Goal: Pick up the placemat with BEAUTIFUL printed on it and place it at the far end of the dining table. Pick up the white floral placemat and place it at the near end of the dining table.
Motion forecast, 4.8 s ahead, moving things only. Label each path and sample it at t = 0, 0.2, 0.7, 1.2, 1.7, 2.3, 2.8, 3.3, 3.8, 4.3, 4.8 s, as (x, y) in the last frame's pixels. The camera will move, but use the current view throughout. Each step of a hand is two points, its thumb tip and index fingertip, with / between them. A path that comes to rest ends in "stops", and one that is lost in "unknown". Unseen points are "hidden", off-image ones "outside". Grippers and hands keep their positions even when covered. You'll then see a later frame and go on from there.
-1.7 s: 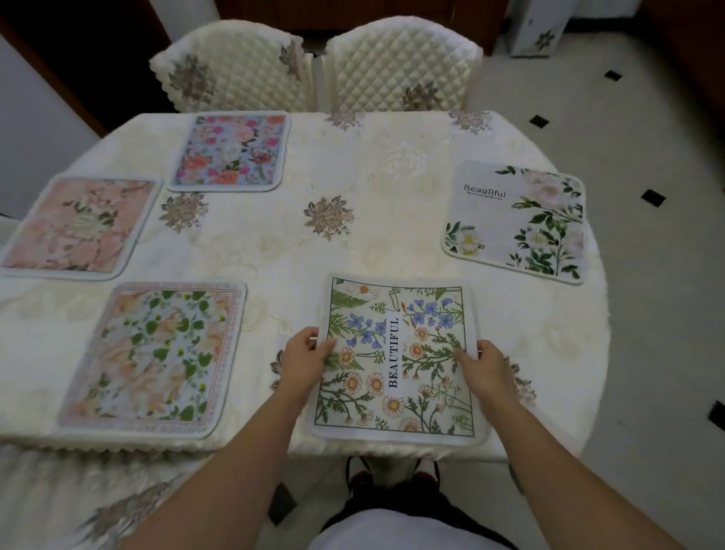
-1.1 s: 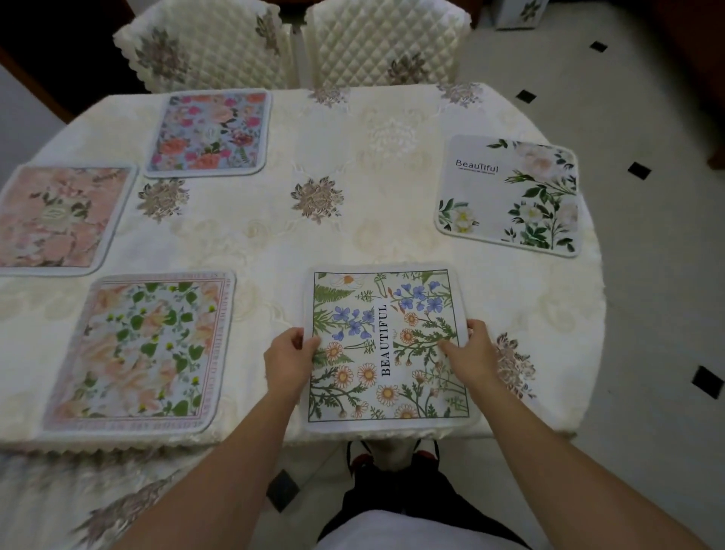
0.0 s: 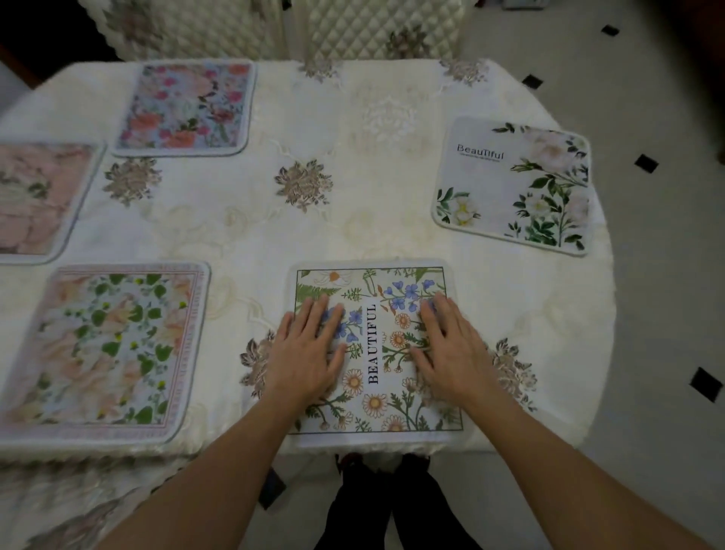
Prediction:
left hand: (345, 343)/(336, 303) (355, 323)/(341, 279) (363, 251)/(338, 192) (425, 250)/(409, 195) (699, 404)/(706, 338) outside outside outside outside/(715, 54) (555, 95)/(516, 96) (539, 161)/(507, 181)
right hand: (412, 343)/(429, 297) (425, 306)/(434, 260) (423, 242)/(428, 183) (478, 259)/(501, 207) outside outside outside outside outside (583, 88)/(571, 63) (542, 113)/(520, 104)

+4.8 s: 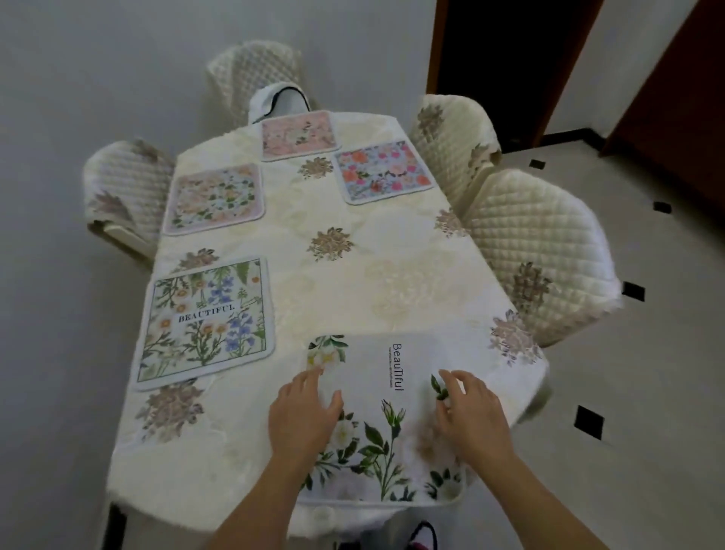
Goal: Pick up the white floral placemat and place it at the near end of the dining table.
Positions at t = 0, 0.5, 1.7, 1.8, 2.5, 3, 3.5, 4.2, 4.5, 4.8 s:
white placemat with roses and green leaves: (379, 411) (380, 410) (403, 331) (418, 331) (703, 544) outside outside outside outside (678, 168)
left hand: (337, 391)/(316, 367) (319, 410)/(296, 400) (321, 295)/(323, 304) (338, 289)/(336, 304) (629, 402)/(620, 407) outside outside outside (689, 158)/(678, 168) (627, 139)/(620, 146)
right hand: (442, 413)/(444, 384) (446, 414)/(458, 397) (482, 303)/(471, 311) (504, 307)/(493, 313) outside outside outside outside outside outside

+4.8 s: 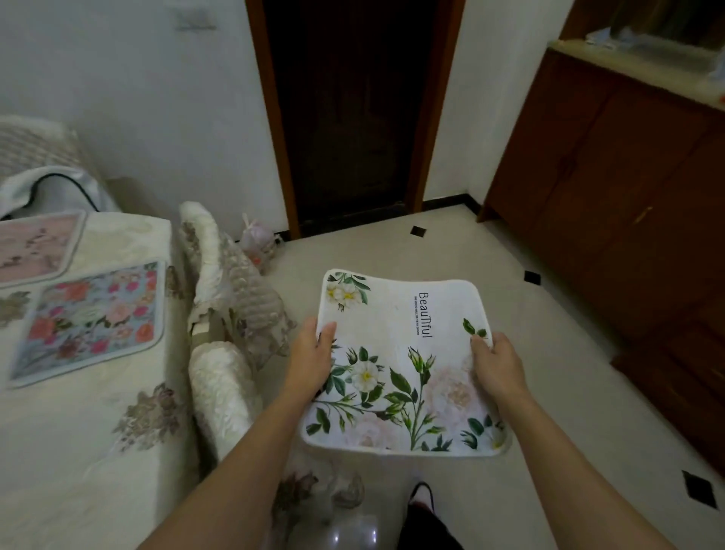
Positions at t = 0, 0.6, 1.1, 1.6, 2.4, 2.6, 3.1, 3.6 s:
white placemat with roses and green leaves: (404, 361) (296, 265) (149, 345) (8, 503) outside outside (38, 548) outside
left hand: (331, 325)/(331, 328) (225, 264)/(225, 273) (46, 421)/(70, 432) outside outside outside outside outside
right hand: (478, 335)/(474, 343) (333, 221)/(333, 229) (161, 274)/(162, 282) (2, 405)/(20, 410) (27, 467)/(31, 462) (46, 463)/(50, 457) (56, 462)/(60, 451) outside

